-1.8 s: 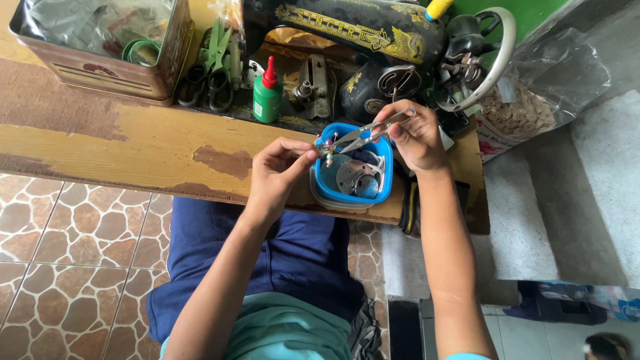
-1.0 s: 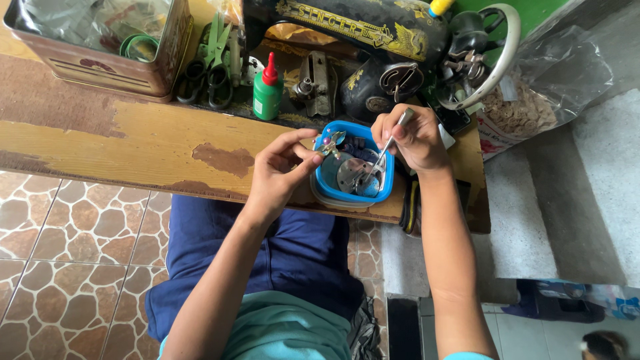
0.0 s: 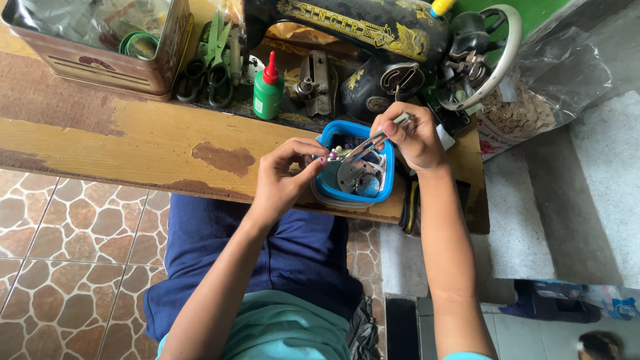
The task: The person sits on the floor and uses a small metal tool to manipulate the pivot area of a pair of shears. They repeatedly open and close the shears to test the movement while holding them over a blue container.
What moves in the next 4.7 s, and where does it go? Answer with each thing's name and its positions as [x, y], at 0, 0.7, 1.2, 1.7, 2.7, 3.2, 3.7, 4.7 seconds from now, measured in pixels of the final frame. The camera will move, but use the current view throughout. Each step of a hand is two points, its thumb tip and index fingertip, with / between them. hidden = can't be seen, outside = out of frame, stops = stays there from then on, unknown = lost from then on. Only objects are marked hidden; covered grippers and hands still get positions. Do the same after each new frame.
metal thread snips: [374, 140] [367, 133] [368, 158] [362, 146] [365, 142] [373, 132] [375, 134] [293, 128]
small beaded brooch: [337, 155] [323, 161] [335, 180] [299, 140] [308, 143] [326, 148] [334, 168] [332, 175]
left hand: [324, 162]/[325, 153] [317, 166]/[310, 175] [322, 190]/[313, 198] [293, 149]/[289, 148] [302, 154]/[296, 145] [316, 165]/[319, 153] [316, 183]/[328, 165] [278, 157]/[252, 116]
right hand: [388, 127]/[383, 131] [385, 131]/[379, 128] [384, 158]/[379, 145] [378, 155]/[380, 134] [381, 127]/[384, 121] [382, 116]/[385, 105] [390, 114]/[389, 101] [310, 121]/[314, 108]

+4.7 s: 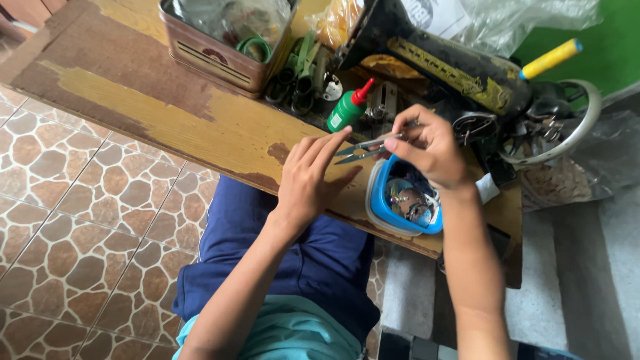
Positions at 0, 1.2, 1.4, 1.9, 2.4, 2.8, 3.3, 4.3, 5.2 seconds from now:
metal thread snips: [372, 146] [370, 156] [370, 158] [364, 166] stops
left hand: [354, 170]/[346, 127] [360, 170]/[357, 148] [360, 173]/[361, 150] [357, 177]/[360, 155] [354, 175]/[348, 163] [349, 173]/[349, 160] [360, 174]/[354, 158] [356, 172]/[347, 161] [356, 176]/[349, 166]
right hand: [391, 143]/[397, 132] [392, 155]/[379, 147] [391, 156]/[379, 147] [381, 172]/[374, 157] [374, 172]/[373, 159] [382, 172]/[375, 161] [383, 170]/[380, 159] [378, 167]/[376, 154] [377, 172]/[377, 165]

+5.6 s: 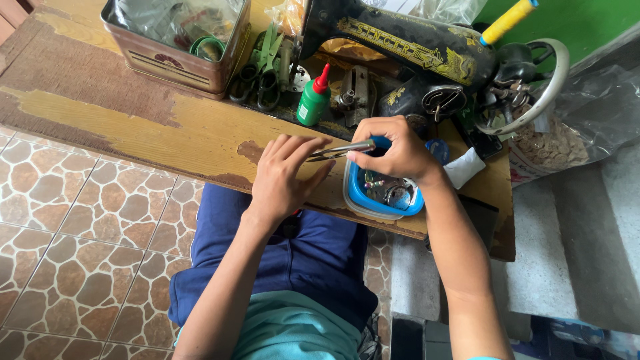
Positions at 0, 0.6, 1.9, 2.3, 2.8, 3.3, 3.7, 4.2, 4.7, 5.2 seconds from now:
left hand: [330, 166]/[326, 141] [325, 164]/[325, 150] [328, 168]/[328, 141] [321, 169]/[325, 145] [321, 169]/[323, 150] [322, 168]/[320, 146] [326, 165]/[318, 145] [323, 163]/[319, 146] [316, 167]/[317, 151] [317, 166]/[317, 150]
right hand: [351, 156]/[361, 153] [346, 160]/[347, 150] [342, 162]/[339, 144] [343, 160]/[340, 144] [344, 159]/[341, 146] [343, 162]/[340, 145] [341, 161]/[337, 143] [344, 156]/[345, 139] stops

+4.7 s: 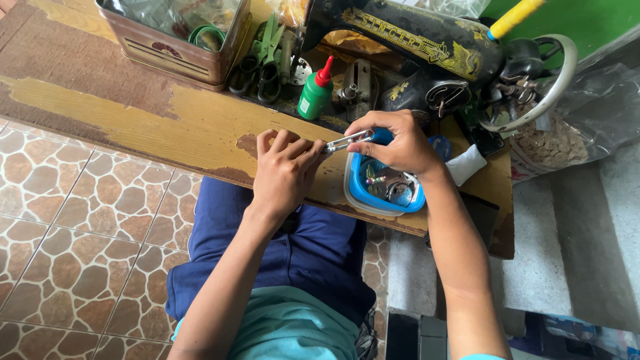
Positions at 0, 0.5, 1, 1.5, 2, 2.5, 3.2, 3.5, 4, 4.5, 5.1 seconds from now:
left hand: [319, 159]/[321, 142] [320, 158]/[321, 142] [320, 156]/[319, 139] [321, 155]/[318, 138] [334, 161]/[330, 131] [329, 158]/[324, 145] [328, 158]/[323, 145] [330, 158]/[319, 143] [330, 162]/[326, 140] stops
right hand: [348, 147]/[350, 134] [348, 146]/[350, 134] [348, 147]/[349, 133] [349, 145]/[350, 132] [348, 151]/[349, 135] [346, 151]/[346, 137] [346, 153]/[346, 136] [345, 152]/[344, 136] [344, 157]/[341, 138] stops

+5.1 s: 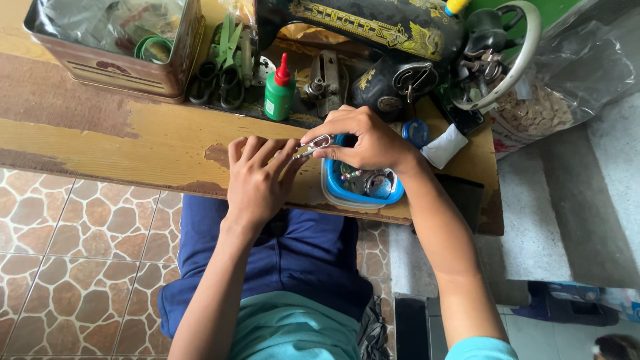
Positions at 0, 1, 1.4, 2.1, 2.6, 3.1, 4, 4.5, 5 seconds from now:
metal thread snips: [306, 149] [300, 141] [296, 139] [296, 137] [296, 137] [300, 145] [280, 121] [215, 113] [208, 131]
left hand: [300, 159]/[294, 141] [297, 152]/[290, 131] [296, 150]/[287, 131] [295, 150]/[286, 129] [294, 150]/[286, 129] [297, 156]/[292, 136] [230, 142]/[211, 131] [217, 137]/[225, 143] [209, 132]/[220, 136]
right hand: [315, 159]/[306, 142] [322, 177]/[302, 131] [346, 162]/[326, 134] [355, 124]/[341, 115] [354, 124]/[340, 115] [323, 150]/[314, 130] [291, 116]/[292, 108] [237, 112]/[234, 102] [234, 147]/[221, 131]

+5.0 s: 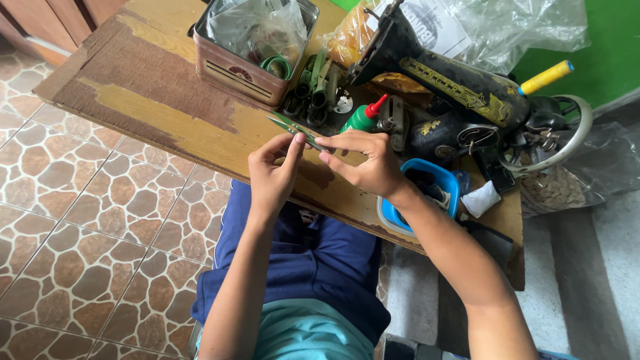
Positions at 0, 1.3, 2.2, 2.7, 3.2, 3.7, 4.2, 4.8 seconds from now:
metal thread snips: [302, 136] [313, 159] [311, 159] [317, 157] [317, 151] [317, 153] stops
left hand: [301, 137]/[304, 143] [309, 164]/[315, 150] [315, 162]/[315, 158] [315, 157]/[313, 147] [317, 154]/[318, 137] [318, 155]/[320, 139] stops
right hand: [323, 156]/[319, 139] [329, 179]/[320, 186] [327, 185]/[321, 187] [326, 183]/[319, 184] [327, 182]/[320, 181] [325, 185]/[320, 182] [325, 186]/[318, 182] [322, 185]/[317, 174]

